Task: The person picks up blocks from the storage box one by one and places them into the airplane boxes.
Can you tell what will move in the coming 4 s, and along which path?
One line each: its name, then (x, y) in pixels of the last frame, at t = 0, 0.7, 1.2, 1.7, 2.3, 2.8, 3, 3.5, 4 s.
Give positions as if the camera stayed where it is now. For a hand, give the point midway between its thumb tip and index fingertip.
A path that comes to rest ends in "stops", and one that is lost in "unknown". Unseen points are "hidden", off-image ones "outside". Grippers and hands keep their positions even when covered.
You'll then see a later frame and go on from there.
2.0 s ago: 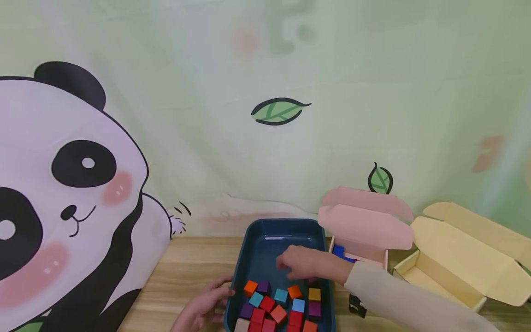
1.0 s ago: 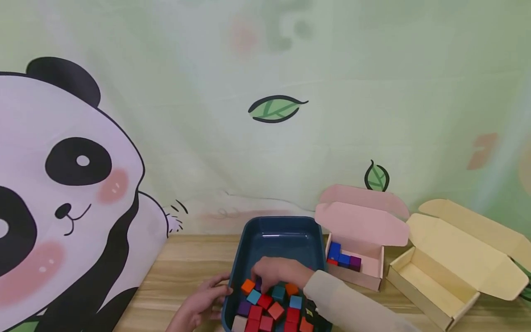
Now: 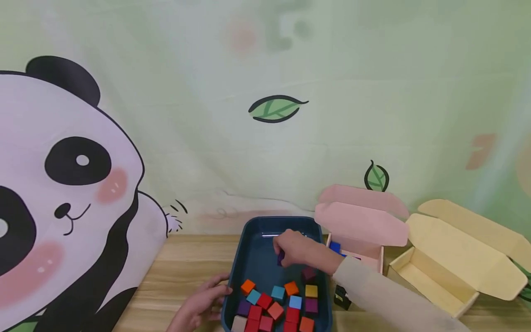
dark purple block: (281, 257) (331, 240) hidden hidden hidden hidden hidden hidden (344, 249)
right hand: (276, 252) (325, 236) (329, 236) (328, 239) (330, 242) (329, 250) (331, 250) (321, 242) (280, 266)

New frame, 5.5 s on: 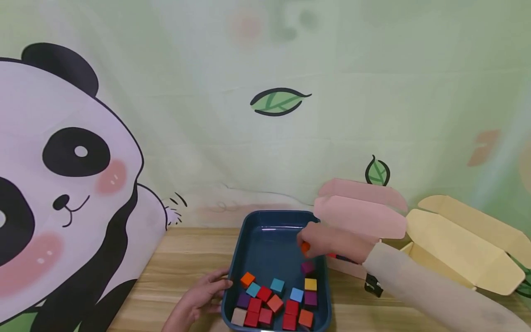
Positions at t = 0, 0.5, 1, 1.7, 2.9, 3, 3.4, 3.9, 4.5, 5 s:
orange block: (304, 247) (330, 239) (345, 248) (347, 254) (341, 256) stops
right hand: (297, 245) (322, 239) (336, 246) (337, 253) (329, 249) (327, 245) (307, 243) (271, 253) (246, 270) (244, 271)

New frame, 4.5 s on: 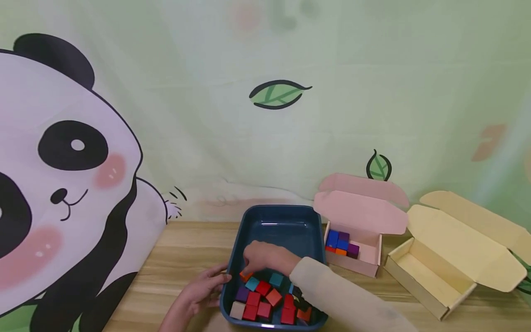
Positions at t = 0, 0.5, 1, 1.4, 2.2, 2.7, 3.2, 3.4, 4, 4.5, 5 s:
orange block: (246, 275) (242, 272) (278, 238) (317, 230) (352, 245) (354, 253) stops
right hand: (245, 264) (244, 265) (273, 238) (309, 229) (339, 238) (341, 246) (338, 244) (340, 240) (346, 243) (341, 239) (340, 241)

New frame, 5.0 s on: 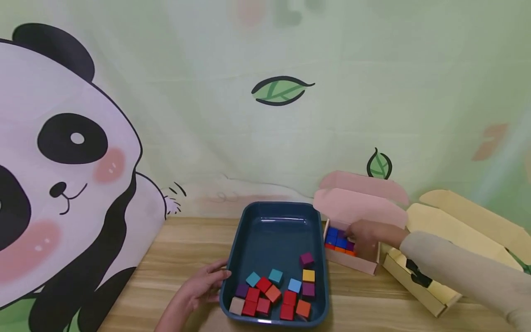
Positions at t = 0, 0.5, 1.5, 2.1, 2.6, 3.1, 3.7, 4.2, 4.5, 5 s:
dark purple block: (241, 290) (241, 290) (241, 290) (241, 290) (239, 293) (245, 287) (253, 280) (309, 238) (338, 232) (361, 243)
right hand: (339, 239) (321, 229) (283, 256) (244, 272) (237, 284) (242, 288) (249, 274) (298, 236) (326, 233) (348, 235)

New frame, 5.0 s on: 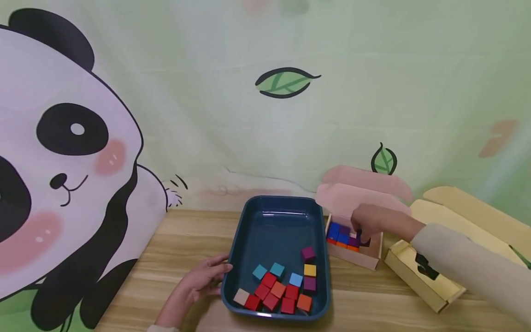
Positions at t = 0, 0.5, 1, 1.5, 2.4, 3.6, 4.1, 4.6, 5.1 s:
dark purple block: (363, 239) (367, 247) hidden hidden hidden hidden (364, 250) stops
magenta block: (308, 254) (308, 254) (308, 254) (308, 254) (308, 254) (301, 242) (326, 220) (348, 220) (358, 225)
right hand: (351, 231) (356, 236) (354, 241) (353, 240) (300, 241) (296, 238) (319, 217) (337, 219) (344, 222)

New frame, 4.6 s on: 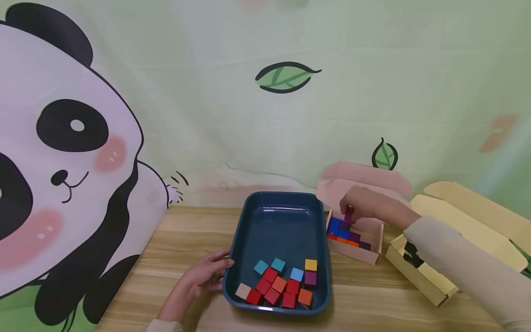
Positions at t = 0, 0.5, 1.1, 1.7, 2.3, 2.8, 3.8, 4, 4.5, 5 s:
magenta block: (348, 216) (359, 221) (355, 227) stops
right hand: (338, 214) (345, 218) (341, 223) (340, 225) (345, 223) (352, 222) unknown

